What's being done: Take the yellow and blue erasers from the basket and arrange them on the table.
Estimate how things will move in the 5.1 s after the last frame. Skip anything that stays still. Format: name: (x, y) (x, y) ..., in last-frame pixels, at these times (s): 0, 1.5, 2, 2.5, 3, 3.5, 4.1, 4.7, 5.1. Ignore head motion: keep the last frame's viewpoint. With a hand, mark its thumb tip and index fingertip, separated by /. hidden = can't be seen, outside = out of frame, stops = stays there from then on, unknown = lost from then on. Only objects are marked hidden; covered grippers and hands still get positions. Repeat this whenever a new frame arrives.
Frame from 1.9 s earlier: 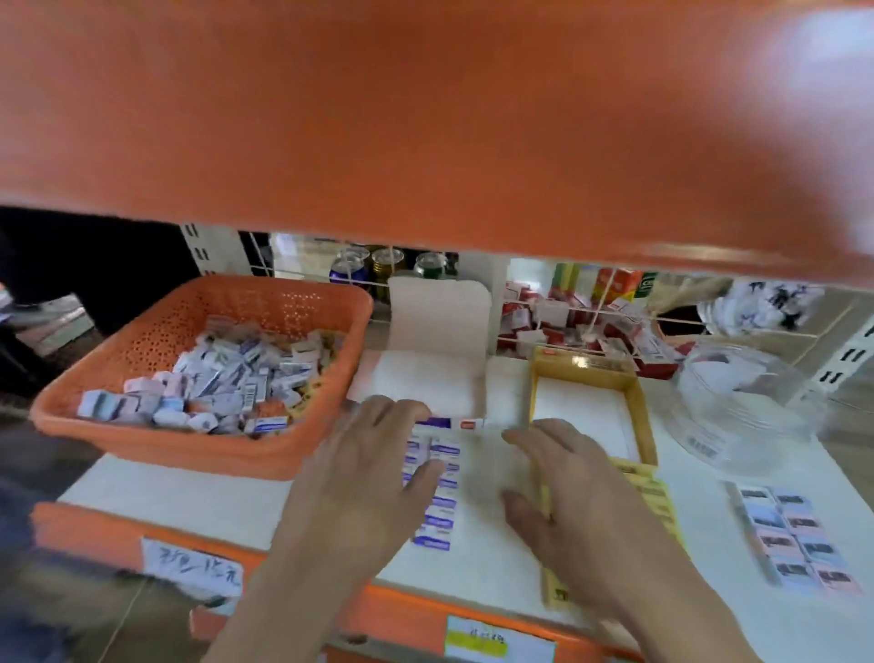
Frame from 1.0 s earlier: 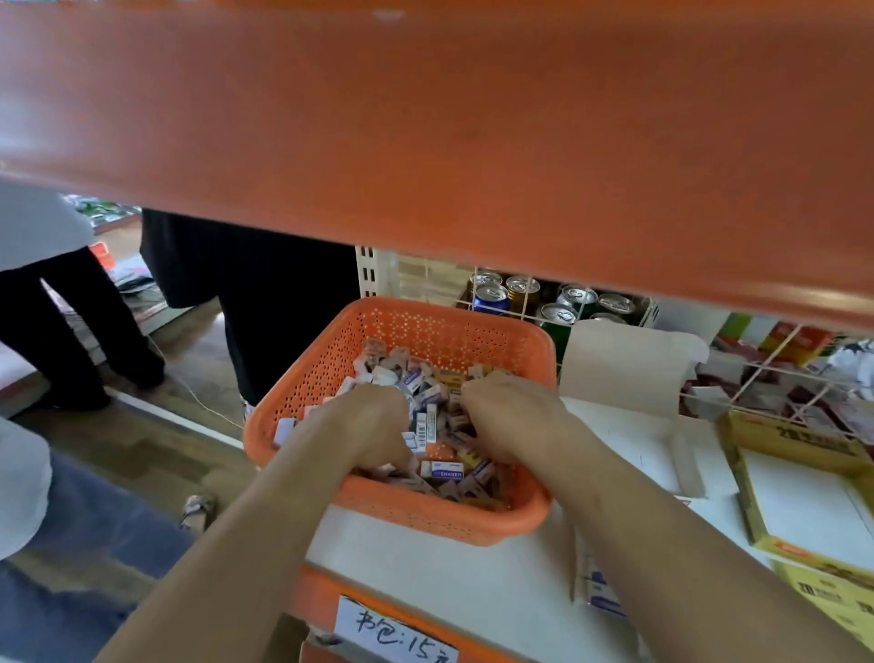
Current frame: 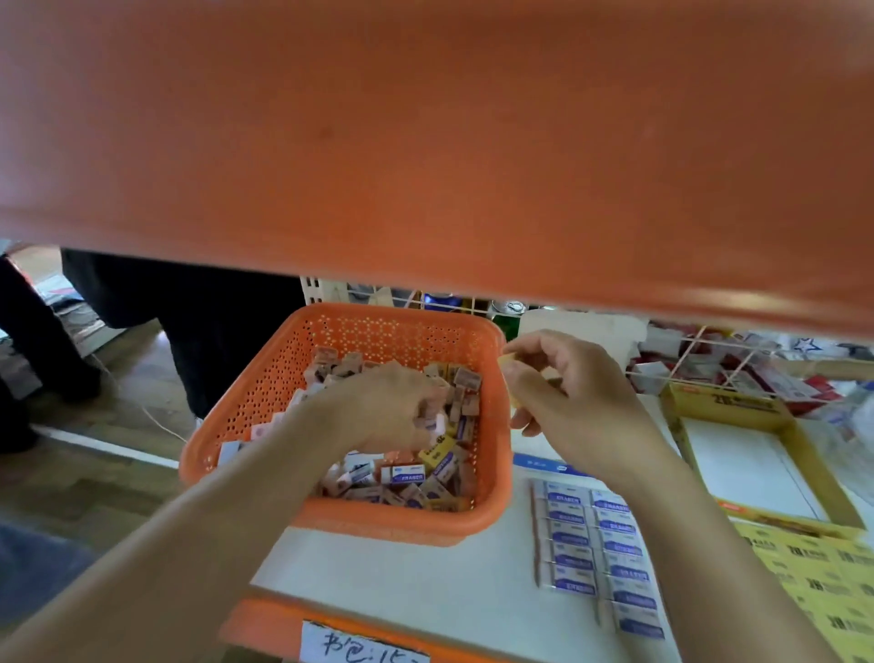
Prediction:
yellow 2B eraser: (508, 361) (693, 574) (781, 548) (755, 537) stops
blue and white eraser: hidden hidden hidden hidden hidden hidden hidden (365, 436) (401, 363)
left hand: (432, 431)/(434, 420) (589, 616)/(593, 594) (689, 573)/(671, 544) (758, 540)/(736, 511) (601, 446)/(586, 421) (351, 455)/(349, 426) (372, 448)/(366, 430) (353, 417)/(370, 411) (411, 378)/(395, 365)
right hand: (505, 364)/(508, 392) (689, 595)/(689, 571) (787, 552)/(760, 511) (778, 536)/(738, 504) (632, 470)/(606, 419) (431, 438)/(419, 430) (396, 435)/(380, 431) (396, 470)/(401, 457) (419, 398)/(429, 392)

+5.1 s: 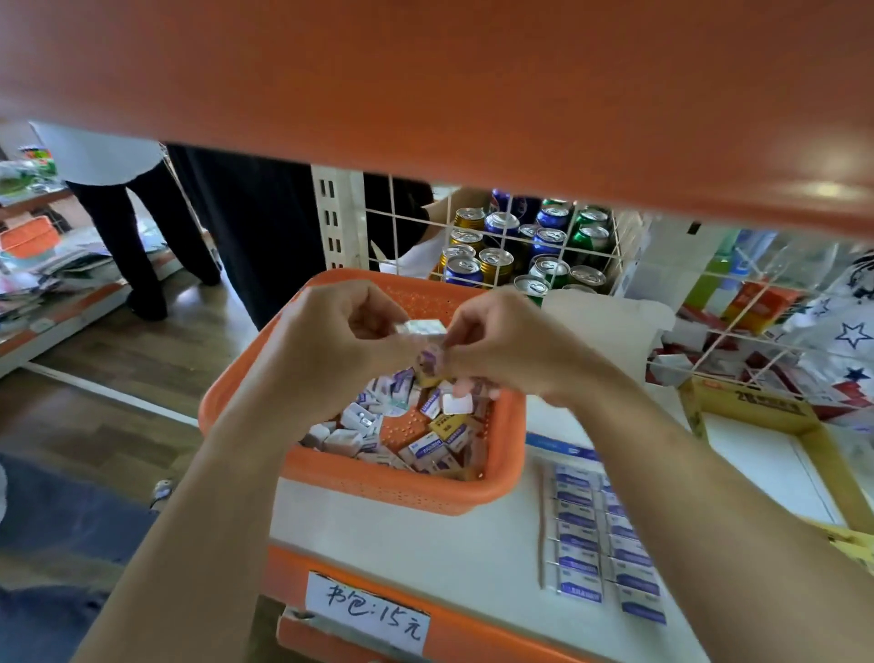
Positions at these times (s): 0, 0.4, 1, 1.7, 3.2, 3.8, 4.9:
blue and white eraser: (422, 329) (692, 471) (586, 472) (577, 471) (583, 472) hidden hidden
blue and white eraser: (432, 362) (515, 414) (632, 487) (620, 483) (623, 485) hidden hidden
left hand: (432, 345)/(416, 331) (682, 478)/(678, 464) (575, 469)/(572, 453) (548, 461)/(567, 457) (565, 467)/(573, 438) (401, 386)/(407, 369) (376, 440)/(384, 443)
right hand: (437, 367)/(448, 362) (661, 473)/(660, 467) (648, 499)/(633, 494) (632, 489)/(607, 473) (638, 483)/(615, 463) (504, 396)/(486, 369) (433, 358)/(438, 372)

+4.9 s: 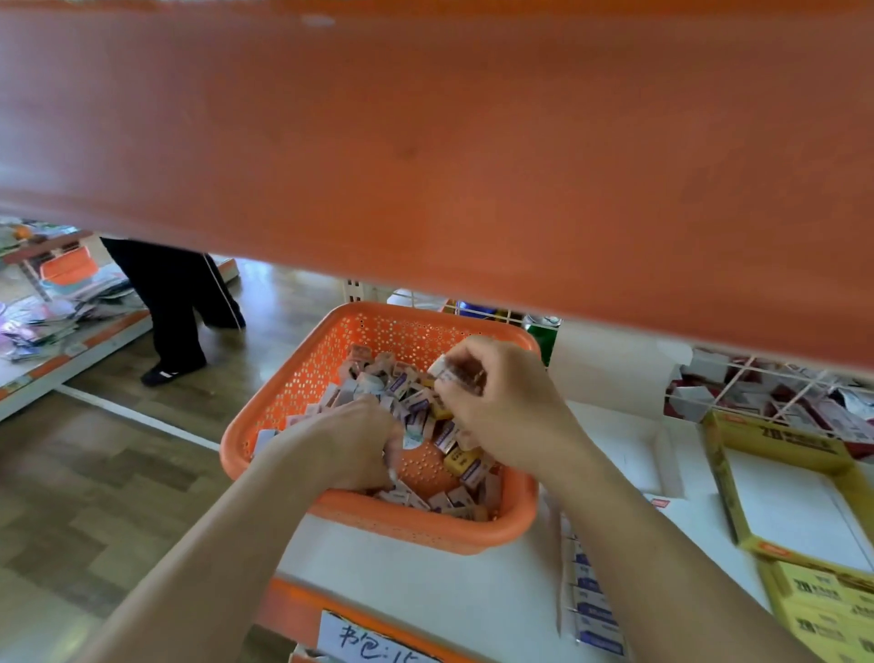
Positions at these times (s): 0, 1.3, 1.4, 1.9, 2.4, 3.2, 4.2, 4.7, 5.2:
blue and white eraser: hidden (647, 554) (628, 551) (614, 544) (593, 533) (594, 533) hidden hidden hidden
blue and white eraser: (451, 373) (708, 574) (687, 566) (664, 558) (663, 554) (657, 548) hidden hidden hidden
left hand: (390, 473)/(398, 477) (636, 554)/(641, 534) (615, 547)/(643, 525) (607, 524)/(620, 527) (604, 520)/(587, 504) (613, 524)/(587, 485) (456, 433)/(446, 396) (373, 454)/(399, 441) (403, 475)/(403, 451)
right hand: (447, 393)/(452, 405) (686, 572)/(685, 579) (674, 561)/(660, 554) (653, 551)/(640, 536) (661, 548)/(646, 528) (647, 541)/(624, 511) (553, 461)/(530, 423) (468, 433)/(446, 422) (436, 405)/(446, 394)

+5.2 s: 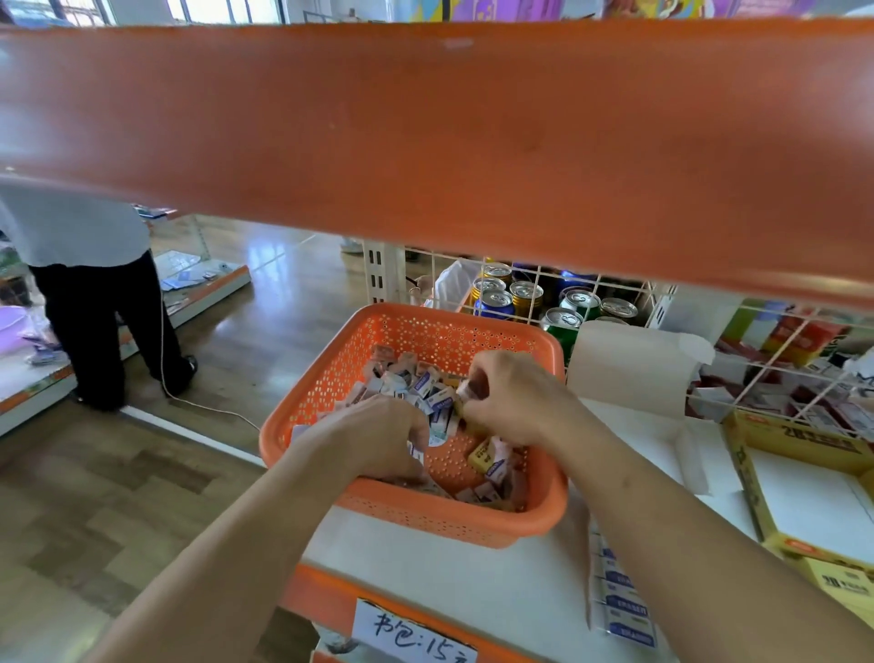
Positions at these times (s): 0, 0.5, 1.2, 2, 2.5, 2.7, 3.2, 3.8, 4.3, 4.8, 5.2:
blue and white eraser: hidden hidden hidden (706, 480) (715, 549) (668, 563) (634, 551) (641, 549) (651, 552) (633, 550) (633, 551)
blue and white eraser: (468, 391) (552, 355) (604, 411) (764, 525) (834, 580) (777, 582) (721, 569) (716, 574) (755, 597) (738, 599) (725, 603)
left hand: (429, 470)/(428, 448) (501, 466)/(472, 454) (498, 479)/(511, 460) (708, 504)/(712, 465) (709, 549)/(711, 527) (655, 567)/(670, 546) (621, 549)/(624, 528) (612, 546)/(636, 529) (614, 542)/(651, 538) (605, 548)/(623, 530) (606, 543)/(622, 528)
right hand: (462, 402)/(470, 391) (540, 358)/(543, 372) (577, 406)/(581, 407) (722, 531)/(720, 522) (790, 574)/(759, 552) (737, 569)/(713, 549) (693, 559)/(673, 533) (683, 578)/(695, 566) (712, 593)/(688, 569) (700, 606)/(668, 546) (705, 589)/(680, 555)

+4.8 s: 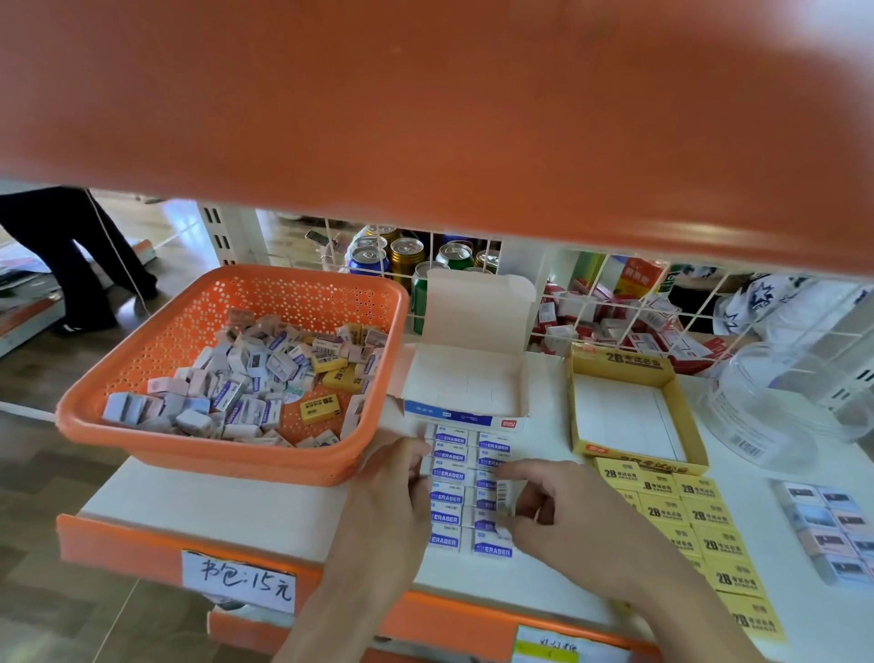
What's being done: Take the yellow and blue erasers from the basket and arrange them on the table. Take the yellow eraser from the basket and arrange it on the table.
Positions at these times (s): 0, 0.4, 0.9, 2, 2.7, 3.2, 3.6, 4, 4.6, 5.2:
blue and white eraser: (504, 495) (501, 500) (493, 477) hidden hidden hidden (493, 478) stops
yellow 2B eraser: (320, 406) (320, 406) (320, 406) (320, 406) (339, 323) (432, 365) (588, 433) (715, 492) (701, 506) (669, 483)
yellow 2B eraser: hidden hidden hidden hidden hidden (348, 323) (522, 391) (628, 485) (642, 516) (636, 504)
left hand: (428, 472)/(442, 455) (430, 468)/(441, 453) (426, 464)/(434, 443) (233, 393)/(258, 382) (323, 354)/(324, 354) (366, 329)/(385, 313) (535, 412)/(545, 388) (656, 499)/(661, 476) (661, 520)/(642, 482) (640, 490)/(618, 495)
right hand: (491, 507)/(477, 463) (501, 493)/(490, 469) (493, 472)/(488, 452) (310, 383)/(301, 378) (328, 331)/(349, 314) (397, 366)/(419, 364) (586, 444)/(584, 405) (707, 500)/(715, 471) (699, 503)/(697, 478) (681, 479)/(670, 460)

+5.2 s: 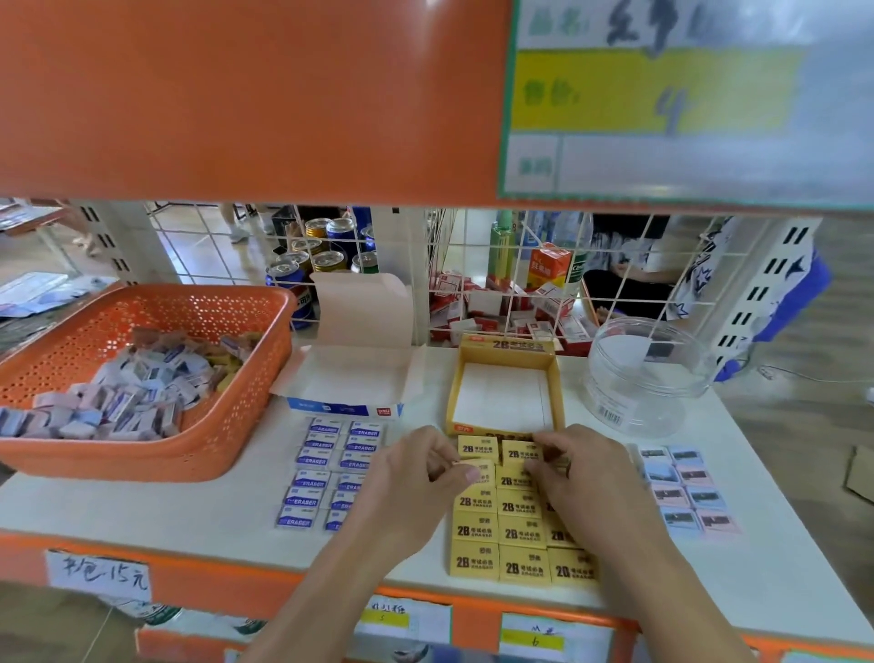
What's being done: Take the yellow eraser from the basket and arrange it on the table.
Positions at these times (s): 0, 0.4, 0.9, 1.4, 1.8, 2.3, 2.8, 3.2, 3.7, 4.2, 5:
yellow 2B eraser: hidden hidden hidden hidden hidden hidden hidden (201, 329) (256, 324) (284, 353) (381, 387)
left hand: (478, 459)/(460, 465) (479, 469)/(460, 446) (486, 459)/(475, 412) (485, 456)/(477, 409) (443, 432)/(439, 379) (103, 385)/(112, 364) (142, 406)/(161, 392) (173, 385)/(195, 384) (247, 379)/(268, 353) (216, 389)/(256, 342) (262, 334)/(272, 303)
right hand: (525, 447)/(523, 431) (521, 444)/(516, 427) (521, 444)/(512, 426) (517, 442)/(506, 430) (472, 422)/(469, 388) (175, 360)/(185, 348) (221, 385)/(227, 375) (188, 343)/(221, 328) (220, 326)/(257, 336) (250, 356)/(269, 355) (373, 400)/(369, 371)

